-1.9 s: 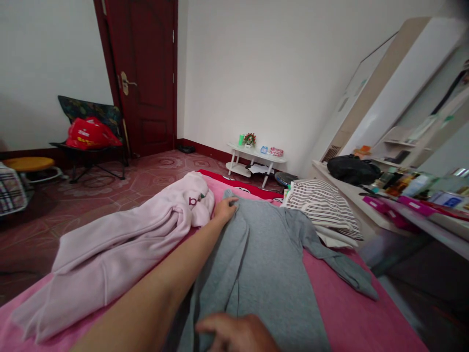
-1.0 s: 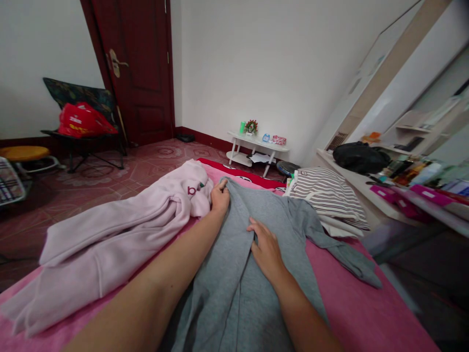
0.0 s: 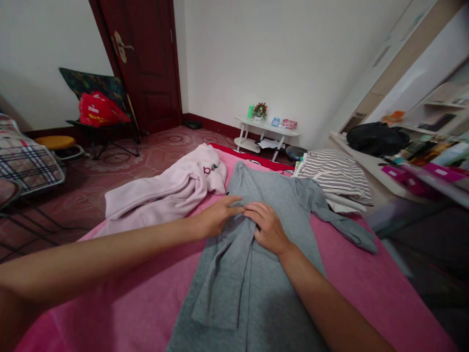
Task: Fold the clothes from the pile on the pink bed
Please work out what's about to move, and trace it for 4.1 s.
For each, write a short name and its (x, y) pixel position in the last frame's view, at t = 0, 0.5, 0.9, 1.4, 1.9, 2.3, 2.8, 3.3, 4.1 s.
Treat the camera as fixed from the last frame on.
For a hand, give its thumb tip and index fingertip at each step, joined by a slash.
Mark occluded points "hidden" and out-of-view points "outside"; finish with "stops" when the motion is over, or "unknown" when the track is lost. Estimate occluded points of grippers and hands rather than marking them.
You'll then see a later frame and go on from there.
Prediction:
gray long-sleeve printed shirt: (262, 256) (268, 258) (267, 242) (270, 236) (268, 234) (268, 231) (268, 230) (269, 234) (266, 244)
left hand: (227, 219)/(247, 211) (219, 284)/(238, 297) (216, 251)/(241, 262) (246, 182)/(253, 179) (254, 181)/(257, 182) (244, 168)/(239, 159) (249, 164)/(246, 161) (257, 197)/(255, 189) (259, 231)/(264, 220)
right hand: (256, 224)/(242, 214) (261, 259)/(240, 248) (257, 276)/(237, 265) (254, 274)/(241, 267) (242, 271)/(238, 265) (236, 266)/(236, 265) (233, 265)/(238, 264) (241, 280)/(236, 270) (359, 234)/(365, 232)

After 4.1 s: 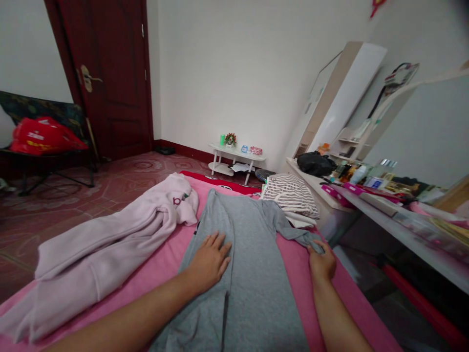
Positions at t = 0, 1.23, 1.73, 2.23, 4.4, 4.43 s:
gray long-sleeve printed shirt: (240, 272) (235, 287) (222, 278) (216, 268) (228, 254) (228, 254)
left hand: (229, 259)/(234, 246) (223, 208)/(223, 208) (229, 169)/(226, 171) (208, 182)/(205, 182) (226, 226)/(230, 219) (226, 226)/(230, 219)

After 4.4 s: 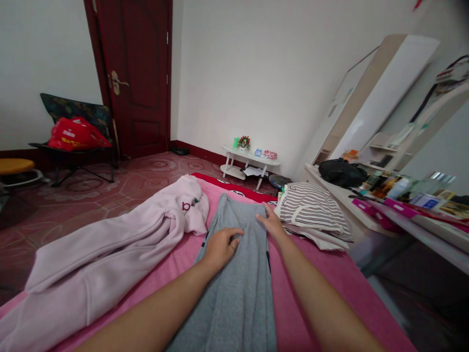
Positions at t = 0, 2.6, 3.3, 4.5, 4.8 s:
gray long-sleeve printed shirt: (238, 274) (235, 267) (237, 272) (236, 267) (274, 190)
left hand: (238, 240)/(243, 232) (217, 235)/(212, 235) (227, 230)/(236, 223) (232, 220)/(223, 202) (254, 178)/(239, 143)
right hand: (261, 214)/(262, 204) (267, 250)/(266, 243) (271, 244)/(267, 230) (263, 228)/(267, 221) (307, 194)/(328, 176)

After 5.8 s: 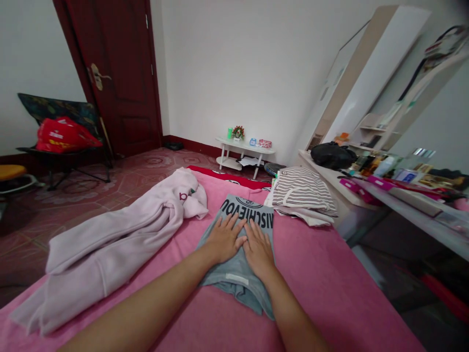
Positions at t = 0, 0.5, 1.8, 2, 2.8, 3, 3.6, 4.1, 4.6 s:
gray long-sleeve printed shirt: (242, 250) (239, 249) (314, 165) (313, 171) (307, 190) (306, 194) stops
left hand: (245, 239)/(246, 222) (224, 228)/(211, 221) (249, 234)/(248, 245) (249, 235)/(246, 246) (248, 236)/(246, 246) (248, 234)/(246, 245) (249, 234)/(247, 244) (251, 234)/(250, 241) (244, 245)/(249, 247)
right hand: (246, 240)/(244, 224) (267, 241)/(275, 238) (319, 163)/(320, 155) unknown

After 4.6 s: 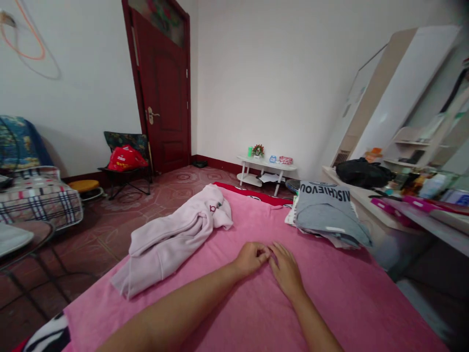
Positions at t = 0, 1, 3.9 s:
light pink sweatshirt: (176, 237) hidden (248, 264)

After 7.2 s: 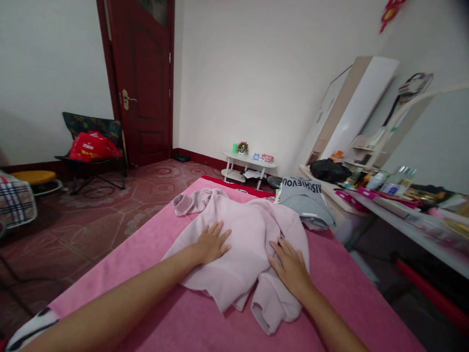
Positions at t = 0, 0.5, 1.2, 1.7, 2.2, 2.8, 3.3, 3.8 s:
light pink sweatshirt: (240, 242) (235, 241) (234, 241) (230, 245) (235, 239) (231, 239) (251, 248) (248, 309)
left hand: (231, 246)/(231, 232) (229, 246)/(228, 233) (229, 246)/(228, 233) (228, 245)/(228, 233) (222, 256)/(225, 247) (171, 259)/(187, 248) (152, 254)/(163, 262) outside
right hand: (272, 257)/(270, 242) (278, 271)/(276, 262) (296, 242)/(290, 236) (242, 297)/(245, 277) (257, 286)/(258, 291) (248, 292)/(242, 286) (372, 290)/(362, 278) outside

